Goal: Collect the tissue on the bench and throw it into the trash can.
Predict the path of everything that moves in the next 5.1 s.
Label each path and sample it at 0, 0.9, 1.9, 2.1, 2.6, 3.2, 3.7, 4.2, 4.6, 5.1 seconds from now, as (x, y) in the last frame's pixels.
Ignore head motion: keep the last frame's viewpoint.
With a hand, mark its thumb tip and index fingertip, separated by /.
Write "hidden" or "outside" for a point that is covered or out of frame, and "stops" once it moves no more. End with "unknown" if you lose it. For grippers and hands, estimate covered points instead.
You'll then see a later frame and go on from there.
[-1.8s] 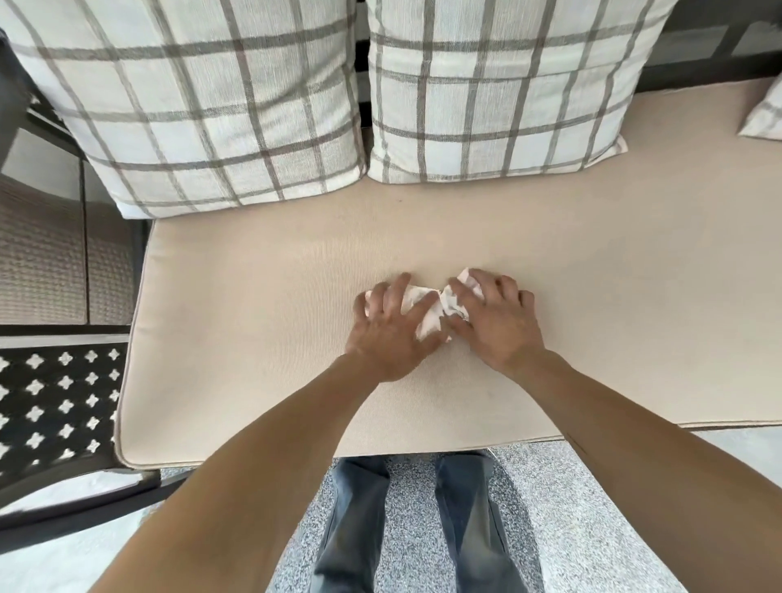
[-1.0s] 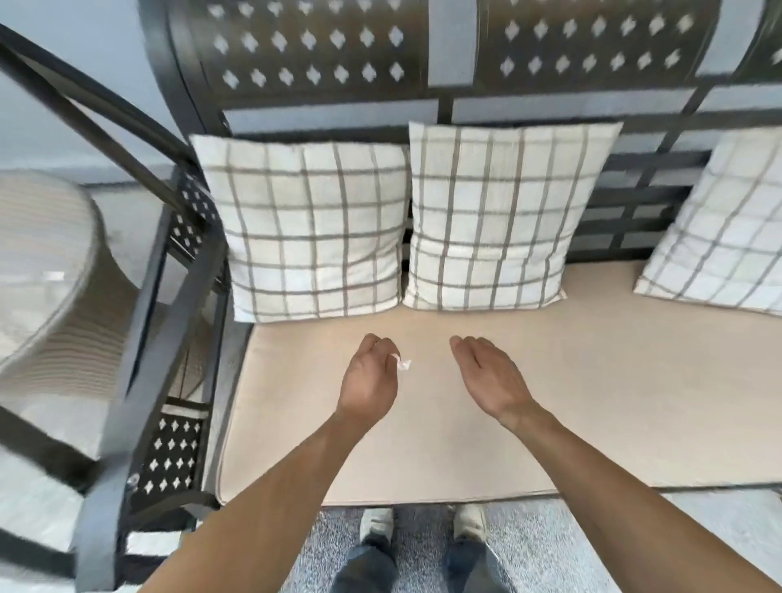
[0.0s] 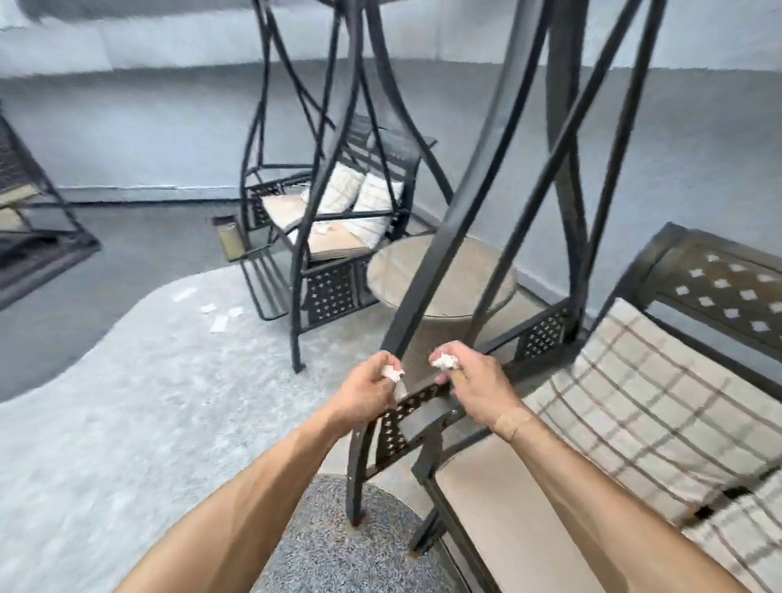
crumpled white tissue: (393, 377) (1, 314) (51, 209) (41, 197) (65, 179) (91, 152) (101, 139) (146, 135) (173, 135) (192, 162)
crumpled white tissue: (445, 362) (99, 286) (113, 195) (101, 187) (110, 170) (128, 149) (133, 139) (167, 136) (188, 136) (205, 161)
left hand: (376, 385)/(392, 374) outside/(3, 300) (49, 212)/(44, 205) (40, 200)/(34, 193) (62, 178)/(60, 172) (89, 152)/(87, 147) (101, 140)/(100, 135) (146, 135)/(147, 131) (172, 135)/(173, 132) (190, 161)/(193, 161)
right hand: (444, 368)/(422, 360) (92, 294)/(96, 288) (109, 201)/(111, 196) (97, 192)/(101, 188) (106, 172)/(109, 169) (125, 151)/(126, 147) (131, 142)/(133, 139) (165, 137)/(168, 136) (185, 137)/(189, 137) (201, 161)/(205, 162)

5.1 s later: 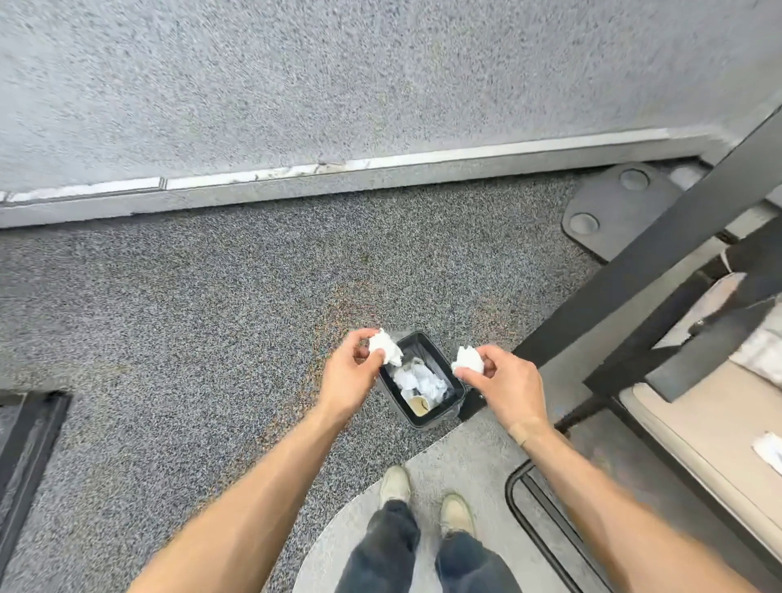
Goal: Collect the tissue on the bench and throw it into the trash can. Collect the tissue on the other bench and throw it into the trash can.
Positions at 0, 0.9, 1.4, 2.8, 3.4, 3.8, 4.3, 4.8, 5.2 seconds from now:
crumpled white tissue: (385, 347) (409, 374) hidden hidden hidden hidden hidden hidden hidden
crumpled white tissue: (468, 361) (431, 385) hidden hidden hidden hidden hidden hidden hidden
small white tissue: (770, 451) (770, 451) (770, 451) (770, 451) (770, 451) outside outside outside outside
left hand: (377, 351)/(376, 333) (409, 372)/(400, 368) (431, 356)/(429, 352) outside outside outside outside outside outside
right hand: (455, 369)/(466, 360) (426, 389)/(435, 384) (445, 370)/(454, 358) outside outside outside outside outside outside

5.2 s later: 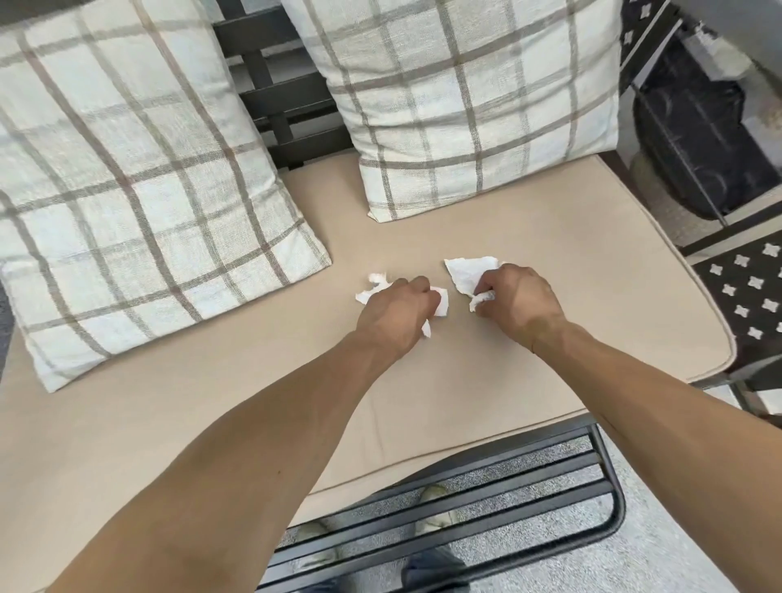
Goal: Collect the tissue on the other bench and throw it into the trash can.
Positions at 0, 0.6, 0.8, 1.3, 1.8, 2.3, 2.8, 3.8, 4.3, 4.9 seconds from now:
wide white tissue: (403, 295) (360, 347) (307, 338) outside hidden hidden hidden outside outside hidden
long crumpled white tissue: (473, 276) (434, 315) (371, 329) outside hidden hidden hidden outside outside hidden
left hand: (404, 315)/(424, 305) (340, 332)/(364, 333) (275, 327)/(296, 329) outside unknown
right hand: (483, 301)/(474, 296) (442, 321)/(437, 323) (379, 319)/(372, 317) outside unknown

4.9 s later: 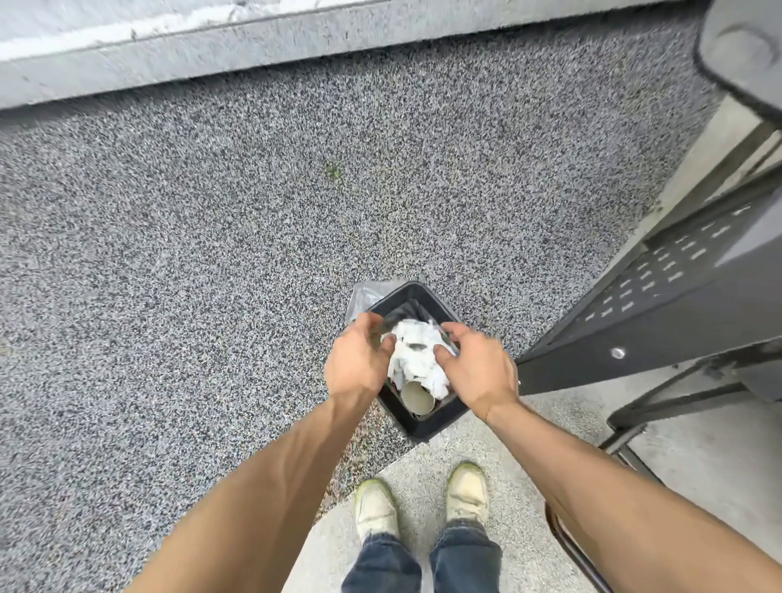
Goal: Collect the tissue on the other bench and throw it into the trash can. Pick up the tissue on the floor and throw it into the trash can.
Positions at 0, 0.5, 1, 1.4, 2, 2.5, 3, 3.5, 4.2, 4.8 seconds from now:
left hand: (392, 333)/(383, 321) (581, 39)/outside unknown
right hand: (439, 340)/(444, 315) outside unknown

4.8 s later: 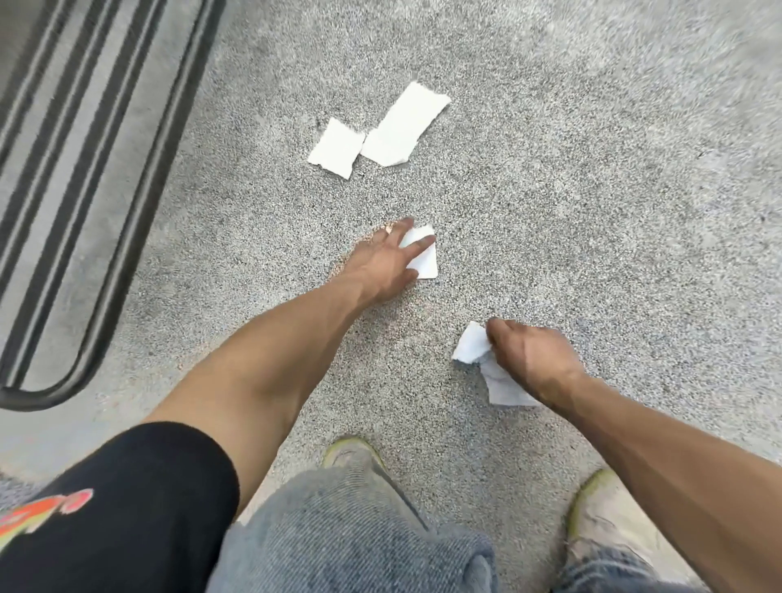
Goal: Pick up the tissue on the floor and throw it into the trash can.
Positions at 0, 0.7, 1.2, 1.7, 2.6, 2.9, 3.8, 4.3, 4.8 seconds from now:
rectangular white tissue: (491, 364) (440, 162) (379, 102) (391, 121) hidden hidden hidden hidden hidden
square white tissue: (417, 252) (342, 179) hidden hidden hidden hidden hidden hidden hidden
long flat white tissue: (404, 123) (404, 123) (402, 129) (400, 153) hidden hidden hidden hidden hidden
left hand: (407, 275)/(429, 238) (331, 167)/(340, 166) (360, 163)/(341, 130) (338, 158)/(345, 153) unknown
right hand: (495, 346)/(501, 342) (459, 163)/(446, 146) (402, 135)/(396, 107) (409, 147)/(406, 135) unknown

